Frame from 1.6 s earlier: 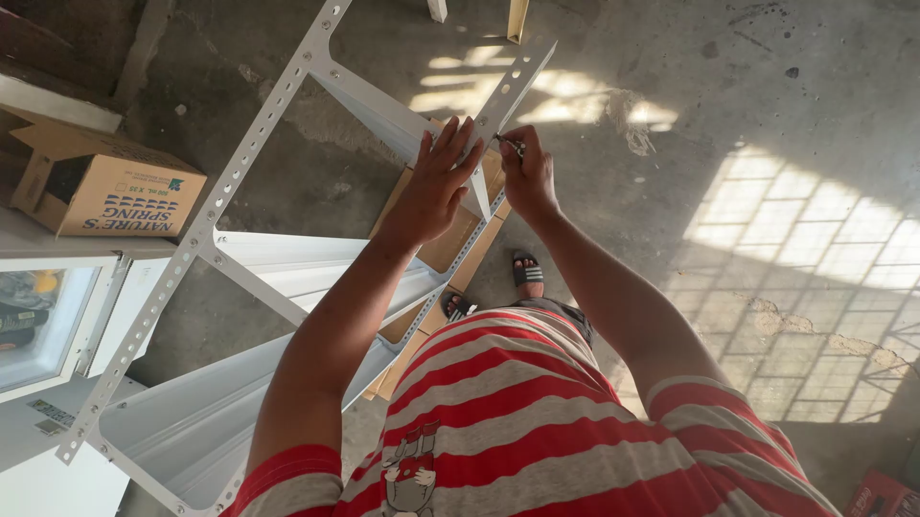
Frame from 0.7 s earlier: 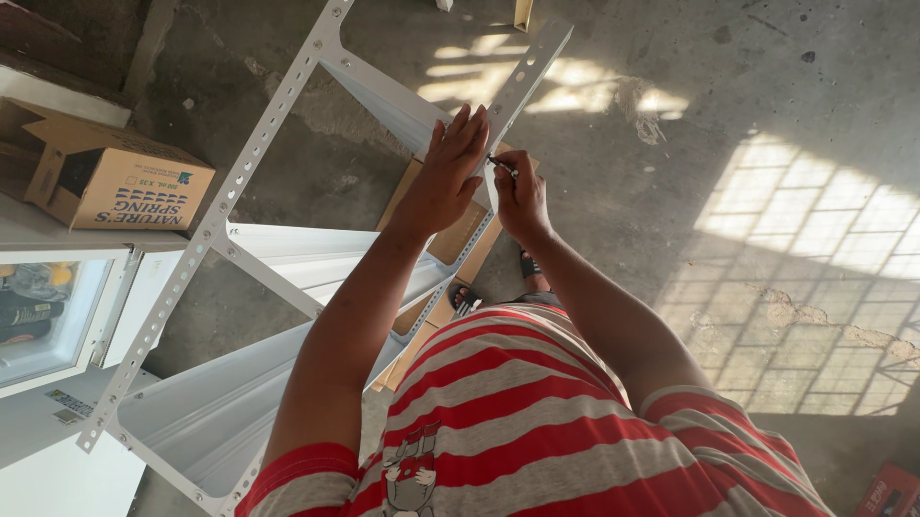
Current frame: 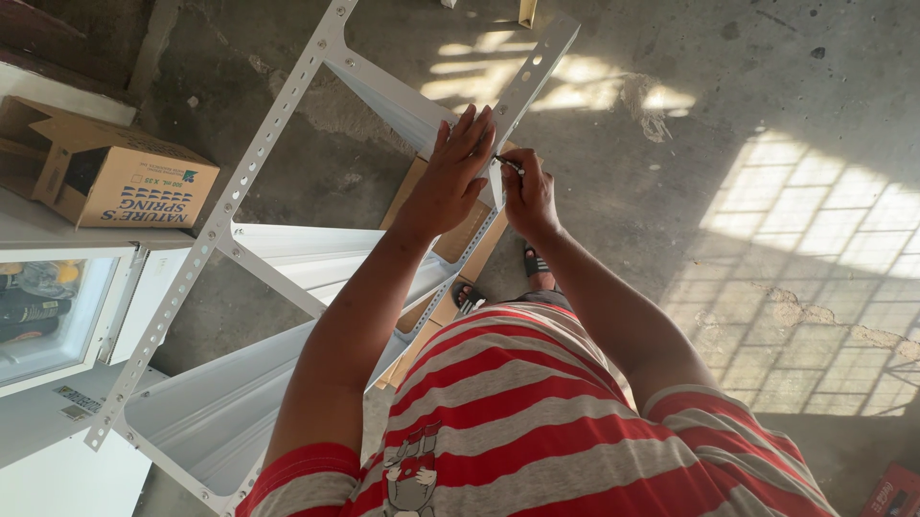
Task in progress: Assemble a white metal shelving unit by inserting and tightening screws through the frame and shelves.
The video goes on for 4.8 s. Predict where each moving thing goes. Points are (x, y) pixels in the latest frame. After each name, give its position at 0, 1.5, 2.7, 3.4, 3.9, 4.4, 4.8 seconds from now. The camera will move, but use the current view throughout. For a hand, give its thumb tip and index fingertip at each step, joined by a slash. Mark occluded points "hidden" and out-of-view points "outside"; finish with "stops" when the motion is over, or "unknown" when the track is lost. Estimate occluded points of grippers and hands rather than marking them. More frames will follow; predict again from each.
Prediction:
right hand: (507, 162)/(506, 157) (515, 166)/(517, 159) (500, 167)/(503, 163) (502, 165)/(505, 166) (510, 152)/(504, 170) (512, 157)/(498, 170) (510, 162)/(498, 176)

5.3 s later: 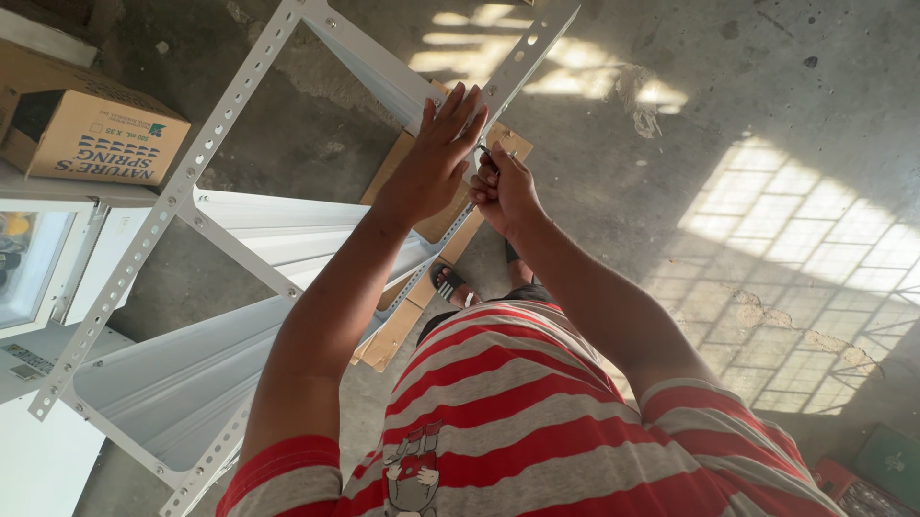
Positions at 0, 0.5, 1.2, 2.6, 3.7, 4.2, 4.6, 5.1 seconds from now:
small metal screwdriver tool: (486, 154) (486, 159) (515, 218) (226, 450) hidden (205, 445) (199, 447) (173, 470)
left hand: (461, 154)/(487, 107) (460, 157)/(485, 106) (468, 160)/(488, 104) (264, 448)/(212, 441) (234, 471)/(195, 463) (230, 474)/(192, 465) (227, 475)/(193, 465) (234, 472)/(205, 461)
right hand: (498, 140)/(486, 159) (496, 144)/(484, 159) (525, 187)/(511, 204) (220, 458)/(226, 449) (195, 452)/(201, 455) (206, 443)/(198, 434) (200, 452)/(200, 436) (176, 473)/(175, 461)

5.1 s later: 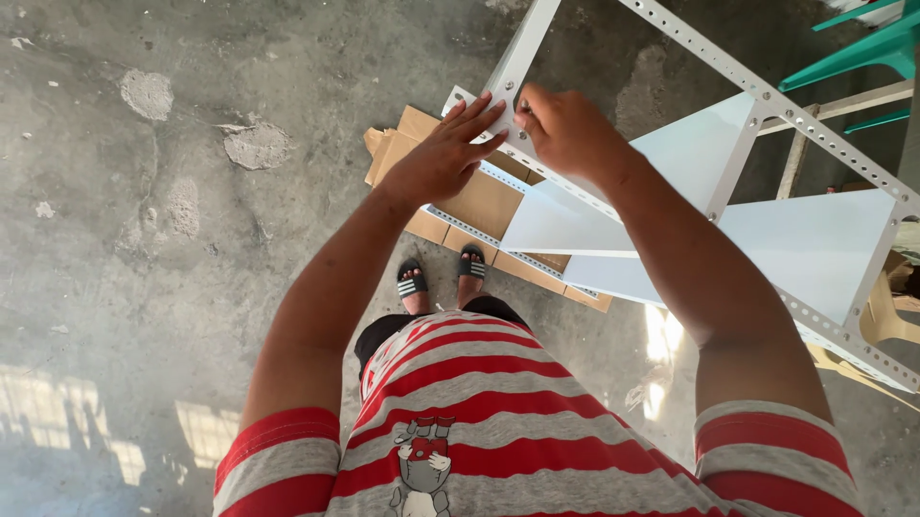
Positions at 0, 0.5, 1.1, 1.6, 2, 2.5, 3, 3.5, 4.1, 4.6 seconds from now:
small metal screwdriver tool: (520, 113) (496, 110) (490, 113) (486, 115) (483, 108) (509, 78) (510, 74) (509, 79) (497, 83) (501, 92)
left hand: (477, 161)/(509, 137) (456, 147)/(492, 130) (454, 133)/(480, 107) (456, 136)/(479, 106) (452, 137)/(480, 111) (453, 143)/(481, 110) (477, 135)/(494, 95) (491, 139)/(501, 94) stops
right hand: (519, 117)/(531, 115) (500, 113)/(509, 106) (498, 120)/(502, 111) (486, 118)/(489, 102) (482, 115)/(494, 107) (501, 86)/(519, 84) (518, 73)/(520, 68) (513, 79)/(520, 74) (523, 83)/(520, 89) (532, 92)/(518, 83)

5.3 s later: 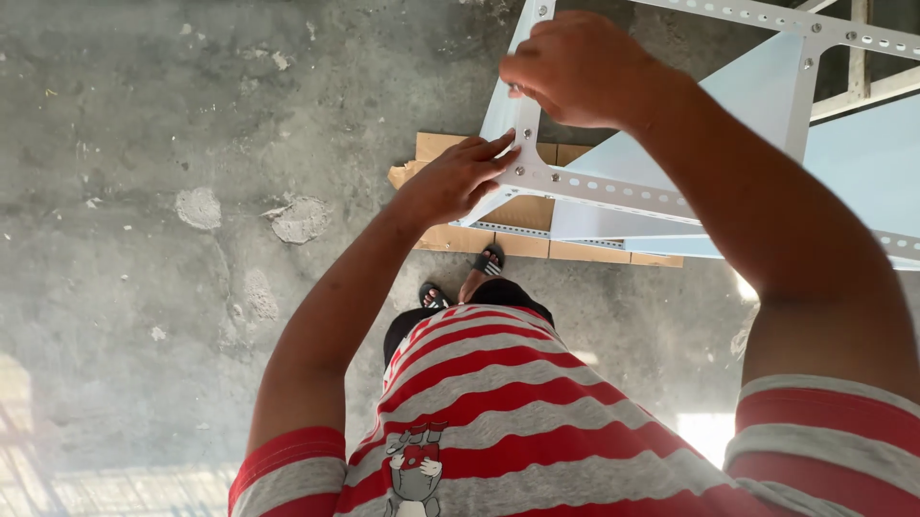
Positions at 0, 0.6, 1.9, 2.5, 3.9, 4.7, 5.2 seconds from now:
small metal screwdriver tool: (513, 89) (580, 231) (539, 205) (538, 214) (504, 200) (504, 206) (494, 216)
left hand: (496, 191)/(519, 149) (532, 204)/(592, 186) (539, 191)/(608, 184) (539, 192)/(607, 184) (538, 194)/(586, 198) (543, 190)/(593, 191) (540, 192)/(585, 198)
right hand: (528, 102)/(518, 91) (577, 228)/(577, 222) (534, 212)/(538, 207) (538, 210)/(541, 211) (496, 208)/(500, 202) (500, 199)/(508, 202) (493, 213)/(499, 213)

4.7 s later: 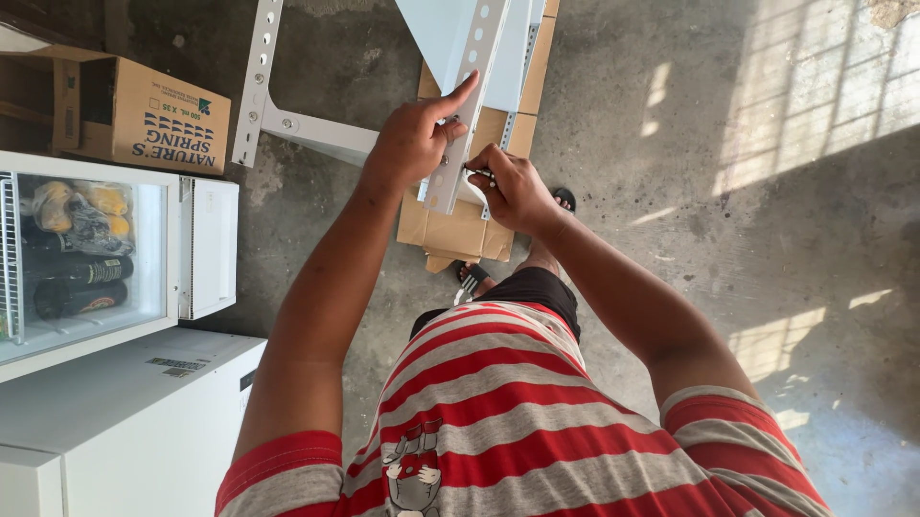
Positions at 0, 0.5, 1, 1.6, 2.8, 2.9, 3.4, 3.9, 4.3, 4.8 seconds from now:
small metal screwdriver tool: (482, 172) (489, 182) (480, 180) (483, 177) (500, 180) (466, 182) (315, 179) (293, 113) stops
left hand: (468, 127)/(477, 69) (471, 130)/(484, 78) (471, 134)/(483, 79) (468, 128)/(484, 73) (459, 168)/(464, 114) (437, 188)/(444, 135) (252, 257)/(246, 212) (231, 173)/(235, 127) (280, 119)/(307, 79) (300, 100)/(342, 75)
right hand: (474, 176)/(477, 168) (486, 184)/(487, 176) (483, 187)/(482, 178) (477, 180)/(482, 173) (490, 181)/(486, 176) (459, 183)/(457, 177) (304, 177)/(310, 177) (292, 115)/(299, 112) (288, 110)/(294, 106) (292, 123)/(297, 119)

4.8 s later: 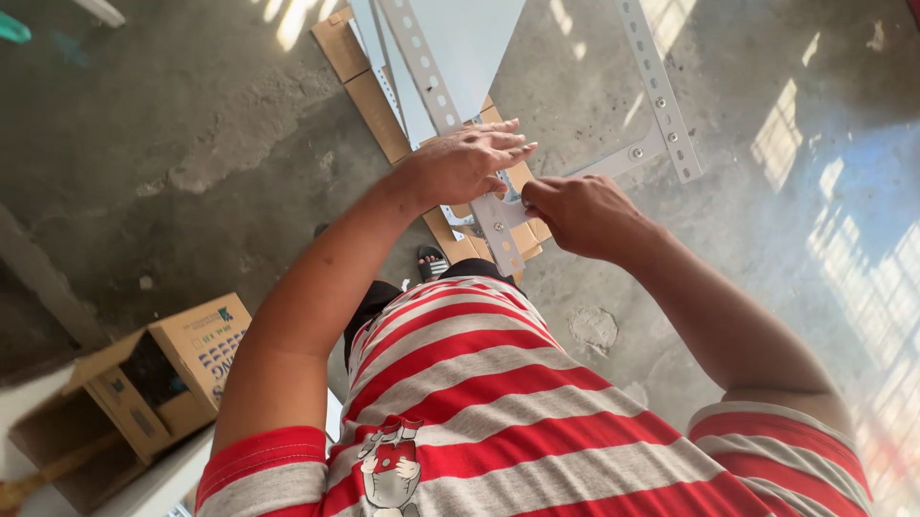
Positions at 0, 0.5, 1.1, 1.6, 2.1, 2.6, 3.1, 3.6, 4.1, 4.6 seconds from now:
small metal screwdriver tool: (528, 205) (527, 208) (527, 211) (552, 202) (512, 221) (508, 227) (510, 224) (512, 220) (518, 227) (525, 238)
left hand: (505, 196)/(534, 148) (482, 188)/(525, 166) (469, 192)/(505, 189) (473, 189)/(502, 194) (458, 185)/(502, 187) (458, 184)/(502, 188) (459, 179)/(501, 187) (458, 182)/(501, 187) (458, 173)/(495, 186) (453, 172)/(492, 189)
right hand: (534, 213)/(537, 206) (543, 227)/(539, 216) (540, 230)/(536, 214) (542, 202)/(554, 205) (505, 232)/(512, 228) (504, 239)/(508, 233) (510, 244)/(507, 235) (505, 237)/(511, 230) (512, 223)/(512, 235) (519, 228)/(516, 241)

